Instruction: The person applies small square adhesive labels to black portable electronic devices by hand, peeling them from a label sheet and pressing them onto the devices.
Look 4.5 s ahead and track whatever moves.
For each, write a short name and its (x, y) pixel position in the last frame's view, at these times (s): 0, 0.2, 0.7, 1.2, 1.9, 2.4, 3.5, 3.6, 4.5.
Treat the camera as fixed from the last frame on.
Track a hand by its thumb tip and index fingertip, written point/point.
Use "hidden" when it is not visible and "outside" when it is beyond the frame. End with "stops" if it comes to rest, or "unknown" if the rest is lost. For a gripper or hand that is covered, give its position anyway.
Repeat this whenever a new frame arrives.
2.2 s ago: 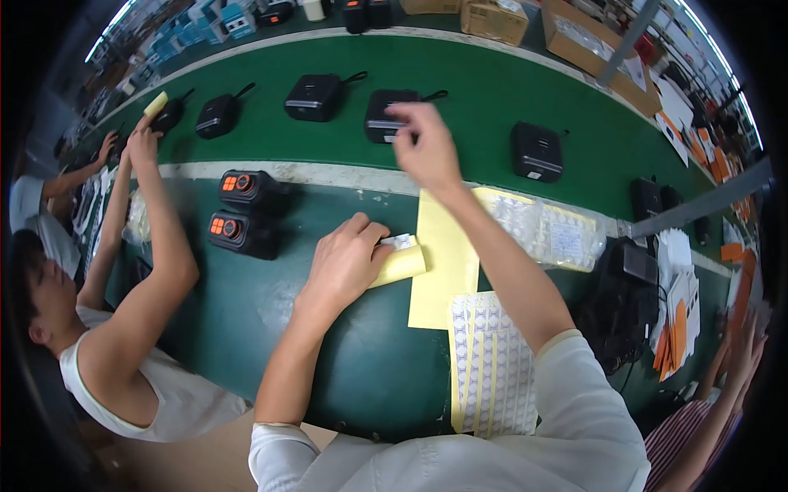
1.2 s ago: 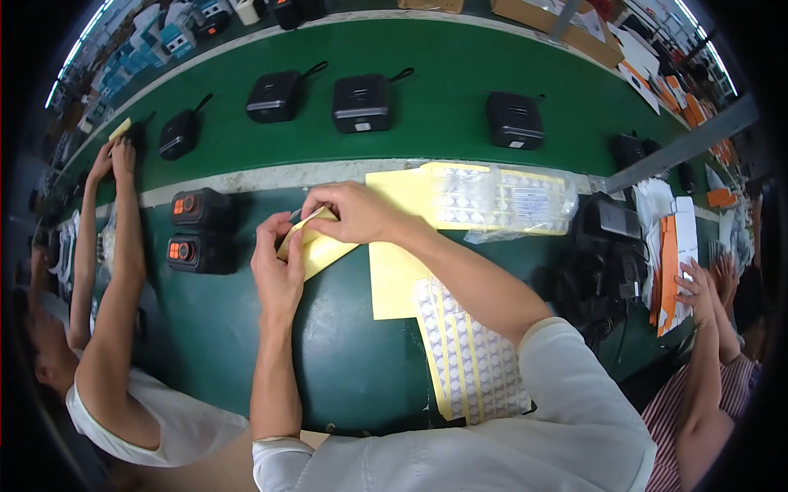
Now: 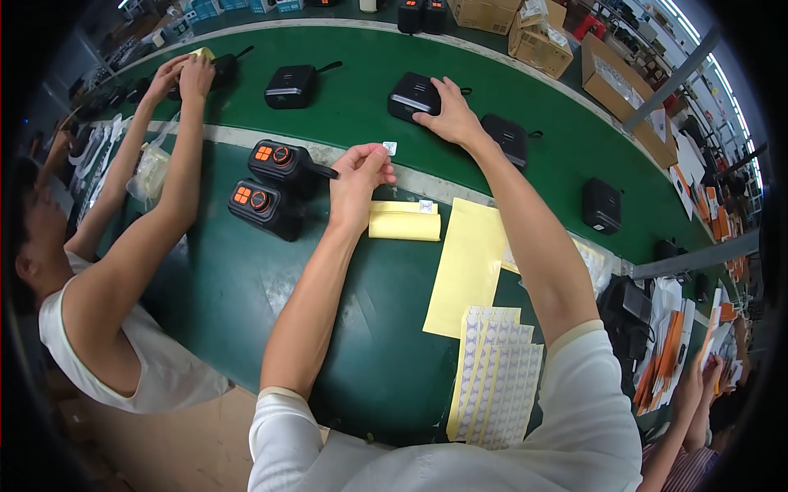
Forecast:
curled yellow label backing sheet: (404, 221) (404, 221) (404, 221) (404, 221) (404, 221) (434, 245) (429, 246) (428, 244) (413, 239)
black portable device with strap: (415, 98) (416, 102) (410, 116) (417, 120) (428, 125) (534, 161) stops
black portable device with strap: (291, 86) (291, 86) (291, 86) (291, 86) (291, 86) (291, 86) (291, 86) (382, 99) (403, 112)
small square white label: (389, 148) (392, 138) (403, 126) (407, 132) (415, 146) hidden (528, 182) stops
small square white label: (426, 207) (426, 207) (426, 207) (426, 207) (426, 207) (426, 207) hidden hidden (397, 128)
left hand: (381, 146)/(385, 148) (387, 133)/(390, 136) (403, 120)/(404, 124) (408, 126)/(401, 132) (418, 140)/(420, 151) (421, 209)/(420, 202) (421, 231)/(417, 226) (416, 224)/(411, 221) (388, 130)/(391, 131)
right hand: (414, 118)/(434, 77) (418, 115)/(434, 83) (420, 115)/(431, 98) (426, 123)/(438, 101) (425, 147)/(443, 107) (432, 136)/(444, 103) (396, 128)/(395, 112) (391, 122)/(396, 91) (401, 119)/(408, 93)

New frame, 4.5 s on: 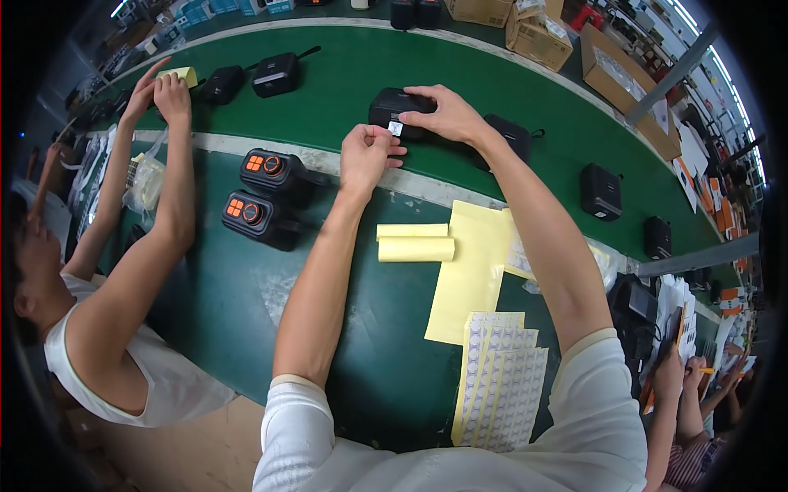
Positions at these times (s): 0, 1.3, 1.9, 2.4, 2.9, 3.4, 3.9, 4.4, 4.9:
curled yellow label backing sheet: (415, 244) (416, 236) (529, 105) (614, 163) stops
yellow sheet of white labels: (511, 396) (511, 396) (511, 396) (512, 397) (491, 397) (461, 347) (434, 291) (434, 322) (436, 331)
black portable device with strap: (401, 112) (555, 178) stops
small square white label: (395, 128) (438, 146) stops
left hand: (386, 131)/(389, 132) (390, 230)/(381, 223) (415, 248)/(417, 238) (502, 385)/(516, 337) (497, 359)/(500, 351) (450, 299)/(455, 288) (385, 249)/(383, 239) (406, 262)/(413, 240) (410, 271)/(412, 252)
right hand: (399, 119)/(406, 91) (410, 204)/(410, 165) (523, 86)/(543, 89) (517, 135)/(514, 118) (515, 173)/(507, 153) (497, 196)/(487, 182) (439, 215)/(435, 228) (417, 246)/(418, 257) (414, 262)/(415, 271)

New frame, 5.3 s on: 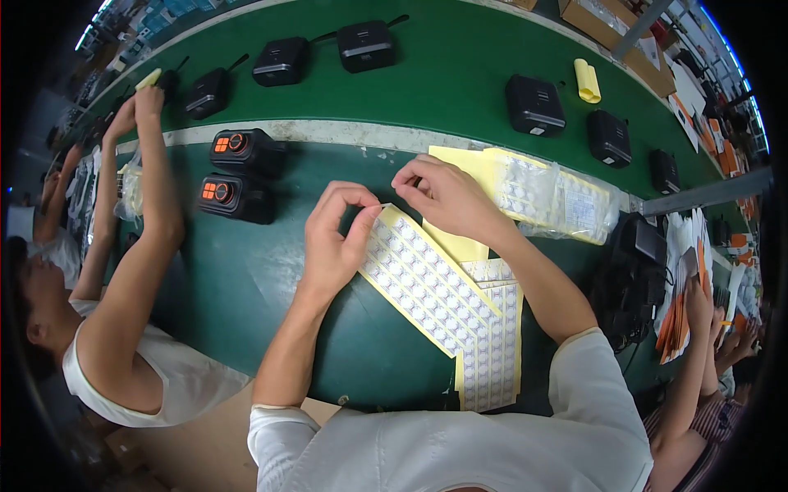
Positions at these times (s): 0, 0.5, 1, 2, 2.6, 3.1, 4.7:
yellow sheet of white labels: (426, 280) (424, 281) (424, 281) (424, 281) (424, 281) (421, 284) (411, 275)
black portable device with strap: (366, 46) (366, 46) (389, 47) (402, 61) (425, 64) (507, 81) (507, 81)
black portable device with strap: (281, 60) (281, 60) (281, 60) (281, 60) (281, 60) (281, 60) (405, 59)
small square white label: hidden (379, 173) (355, 102) (392, 66) (563, 132) stops
left hand: (376, 208)/(374, 205) (369, 175)/(370, 164) (360, 113)/(368, 118) (395, 73)/(399, 80) (393, 141)/(382, 143) (382, 222)/(372, 204) (378, 103)/(384, 110)
right hand: (398, 195)/(400, 197) (398, 169)/(396, 171) (416, 73)/(406, 25) (403, 63)/(410, 45) (431, 74)/(433, 42) (394, 211)/(397, 209) (420, 88)/(423, 57)

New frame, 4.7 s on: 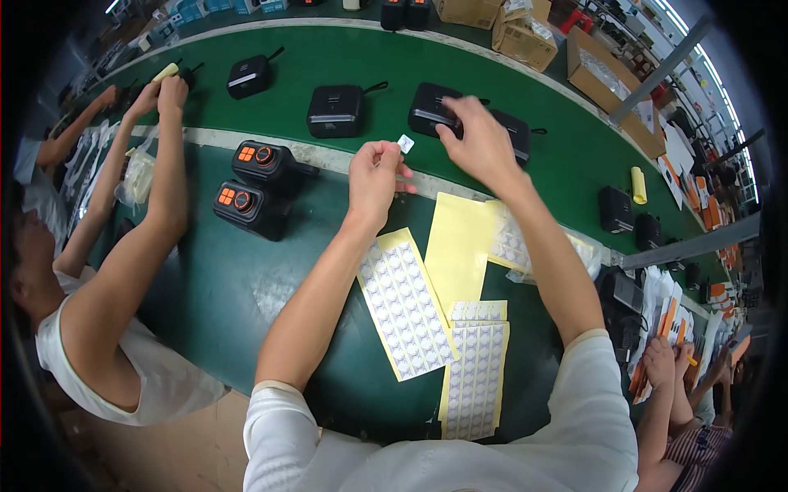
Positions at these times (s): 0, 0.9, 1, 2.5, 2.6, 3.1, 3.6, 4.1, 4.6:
black portable device with strap: (436, 111) (454, 118) (455, 118) (510, 147) stops
black portable device with strap: (335, 109) (335, 109) (335, 109) (335, 109) (335, 109) (335, 109) (447, 136) (436, 122) (442, 127)
small square white label: (405, 144) (448, 130) (450, 130) (505, 168) stops
small square white label: hidden hidden hidden hidden hidden (389, 199) (404, 157) (429, 134) (439, 136)
left hand: (397, 145)/(401, 153) (440, 129)/(441, 135) (441, 129)/(441, 136) (379, 249)/(382, 241) (377, 235)/(374, 230) (378, 199)/(375, 199) (394, 157)/(400, 166) (423, 135)/(427, 142) (434, 135)/(435, 143)
right hand: (436, 136)/(443, 107) (457, 122)/(458, 98) (458, 122)/(458, 98) (392, 238)/(395, 245) (391, 225)/(393, 227) (394, 202)/(396, 203) (456, 149)/(449, 100) (439, 123)/(439, 104) (447, 128)/(449, 107)

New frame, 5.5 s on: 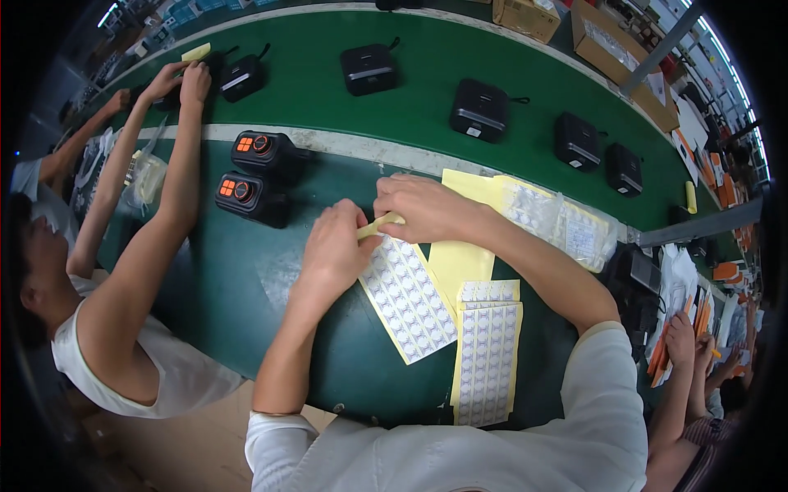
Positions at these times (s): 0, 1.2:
left hand: (371, 239)/(359, 219) (382, 227)/(381, 217)
right hand: (388, 226)/(388, 213) (395, 214)/(401, 222)

